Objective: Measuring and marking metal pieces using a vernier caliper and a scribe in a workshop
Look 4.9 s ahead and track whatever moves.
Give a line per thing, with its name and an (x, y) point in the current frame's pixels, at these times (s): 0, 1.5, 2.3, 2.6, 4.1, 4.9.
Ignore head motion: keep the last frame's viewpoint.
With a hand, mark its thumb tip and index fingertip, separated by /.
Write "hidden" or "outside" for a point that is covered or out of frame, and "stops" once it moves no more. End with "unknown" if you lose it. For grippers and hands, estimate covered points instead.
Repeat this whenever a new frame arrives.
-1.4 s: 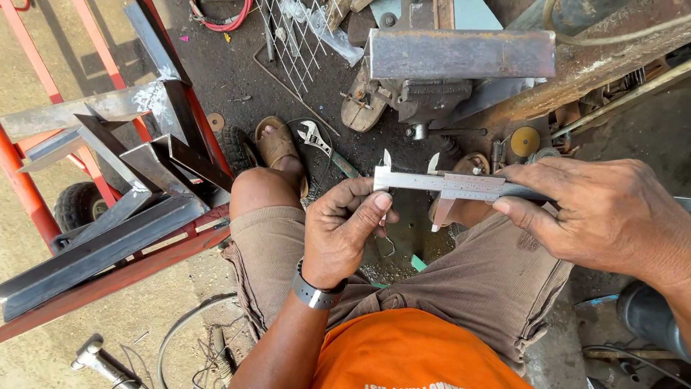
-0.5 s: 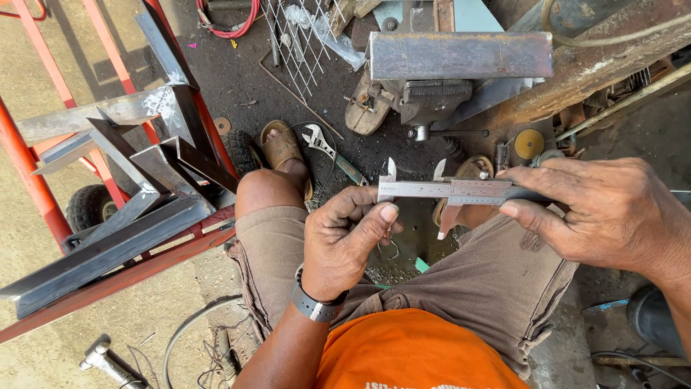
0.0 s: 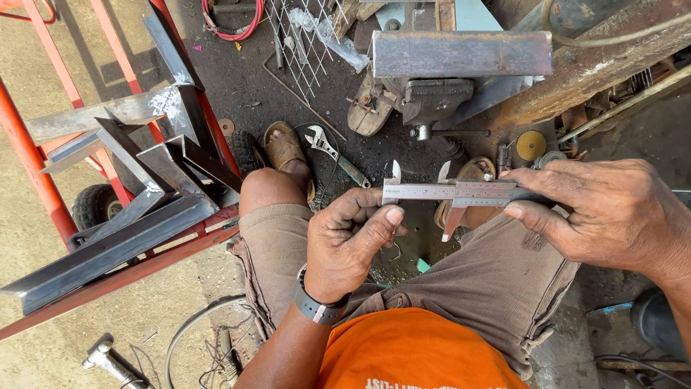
left hand: (396, 215)/(397, 201) (414, 215)/(406, 214) (420, 208)/(388, 229) (420, 210)/(387, 228) (420, 207)/(397, 215) (421, 207)/(401, 211)
right hand: (515, 213)/(517, 174) (497, 208)/(511, 171) stops

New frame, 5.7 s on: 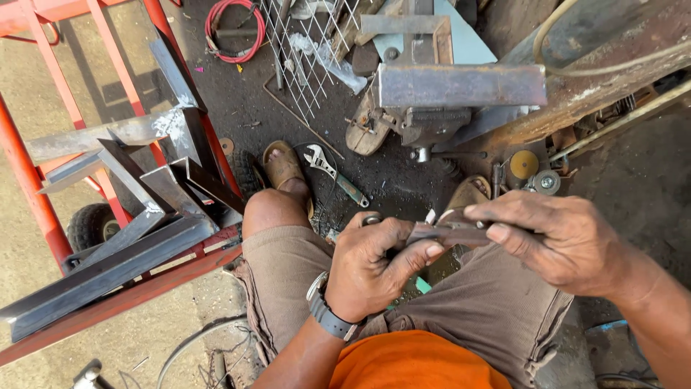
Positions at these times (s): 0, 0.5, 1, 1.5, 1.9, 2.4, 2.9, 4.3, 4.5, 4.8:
steel vernier caliper: (475, 231) (456, 214) (412, 177) (409, 170) (413, 178) (410, 189) (407, 194) (369, 187) (372, 214) (401, 206)
long flat pointed metal scribe: hidden hidden hidden hidden hidden hidden hidden (590, 207) (609, 188) (643, 153)
left hand: (436, 250)/(431, 240) (428, 195)/(413, 199) (377, 110)/(376, 108) (369, 104)/(379, 95) (372, 103)/(386, 92) (366, 105)/(383, 90) (397, 153)/(392, 153) (392, 164)/(387, 144) (392, 184)/(391, 162) (415, 169)/(414, 147)
right hand: (497, 237)/(475, 208) (469, 215)/(454, 204) (432, 170)/(422, 170) (427, 152)/(412, 138) (430, 150)/(416, 124) (427, 146)/(412, 121) (424, 151)/(417, 133) (583, 253)/(579, 239) unknown

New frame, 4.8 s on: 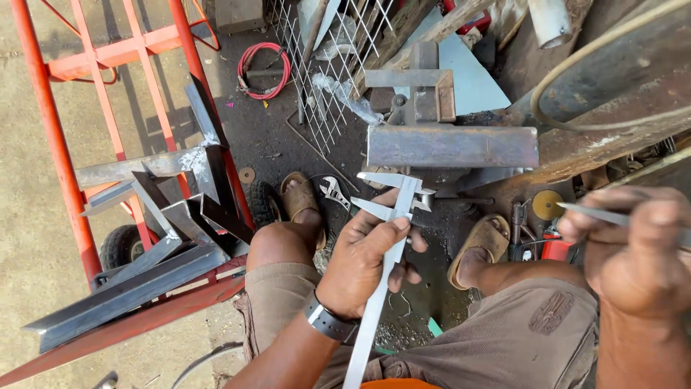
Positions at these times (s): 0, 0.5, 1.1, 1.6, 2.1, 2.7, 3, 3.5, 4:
steel vernier caliper: (390, 257) (401, 237) (400, 231) stops
long flat pointed metal scribe: (637, 223) (558, 132) (521, 117) (504, 105) (469, 65) (492, 72) (485, 70) (506, 83) (497, 89)
left hand: (403, 222)/(406, 198) (408, 192)/(415, 191) (411, 187)/(409, 184) stops
right hand: (651, 215)/(599, 204) (469, 134)/(470, 127) (429, 140)/(430, 136) (425, 143)/(425, 137) (409, 126)/(414, 125) (427, 118)/(435, 118) (411, 127)/(418, 128) (428, 121)/(438, 122) (417, 131)/(423, 133)

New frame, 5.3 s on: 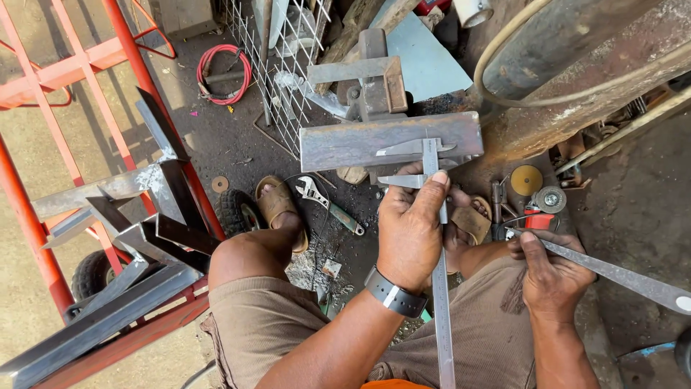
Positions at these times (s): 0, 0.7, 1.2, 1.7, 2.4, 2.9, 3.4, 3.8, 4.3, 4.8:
long flat pointed metal scribe: (605, 270) (591, 142) (540, 73) (533, 72) (531, 72) (529, 81) (529, 79) (516, 78) (520, 70) (504, 75)
right hand: (528, 233)/(529, 237) (492, 143)/(497, 141) (443, 121)/(457, 117) (445, 121)/(453, 120) (454, 123)/(453, 120) (443, 124)/(447, 123) (448, 120)/(455, 119) (444, 116)/(452, 122) (457, 115)/(461, 115) (440, 120)/(440, 122)

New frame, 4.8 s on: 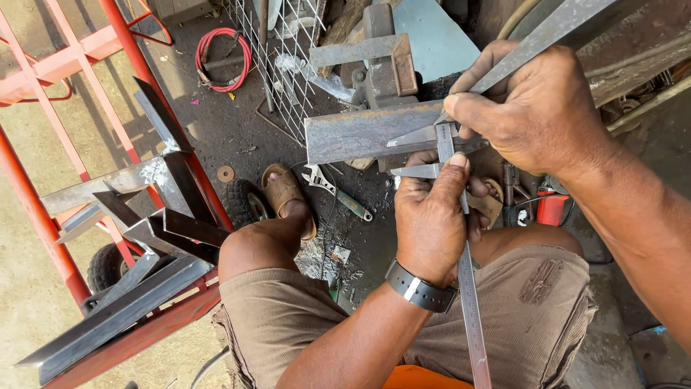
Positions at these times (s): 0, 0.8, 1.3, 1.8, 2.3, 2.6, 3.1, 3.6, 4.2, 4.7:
steel vernier caliper: (461, 231) (460, 232) (204, 267) (230, 245) (340, 276) (342, 290) (350, 289) (325, 290) (9, 252) (142, 216)
long flat pointed metal scribe: (529, 48) (648, 82) (640, 260) (569, 204) (454, 317) (467, 342) (480, 332) (460, 327) (525, 314) (506, 310)
left hand: (461, 157)/(458, 157) (458, 160)/(460, 167) (195, 233)/(217, 221) (188, 216)/(206, 183) (314, 284)/(283, 247) (318, 313)/(293, 267) (325, 313)/(308, 268) (279, 303)/(282, 263) (21, 208)/(3, 217) (143, 198)/(134, 193)
right hand: (456, 101)/(457, 103) (561, 92)/(558, 104) (577, 221)/(577, 222) (577, 212)/(565, 206) (398, 277)/(387, 263) (406, 291)/(398, 271) (416, 277)/(413, 256) (404, 272)/(397, 253) (494, 272)/(492, 257) (474, 271)/(479, 256)

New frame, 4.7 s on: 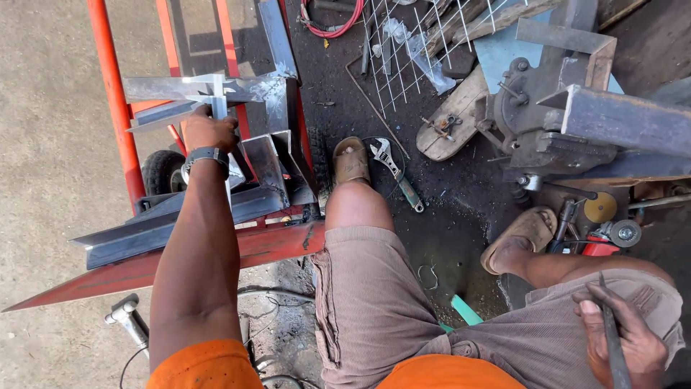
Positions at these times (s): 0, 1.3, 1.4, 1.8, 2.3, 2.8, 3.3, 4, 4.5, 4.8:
steel vernier caliper: (222, 140) (248, 156) stops
long flat pointed metal scribe: (614, 346) (428, 244) (408, 244) (204, 161) (215, 127) (236, 137) hidden hidden hidden (244, 200)
left hand: (230, 122)/(220, 114) (426, 300)/(423, 298) (398, 288)/(395, 289) (214, 189)/(219, 199) (218, 146)/(221, 152) (233, 161)/(238, 159) (227, 166)/(226, 175) (237, 192)/(245, 180) (246, 190)/(253, 184) (231, 209)/(242, 199)
right hand: (586, 300)/(591, 287) (421, 207)/(445, 185) (421, 215)/(434, 191) (617, 274)/(632, 254) (648, 284)/(665, 274) (642, 280)/(660, 269) (642, 283)/(658, 274) (642, 276)/(656, 265) stops

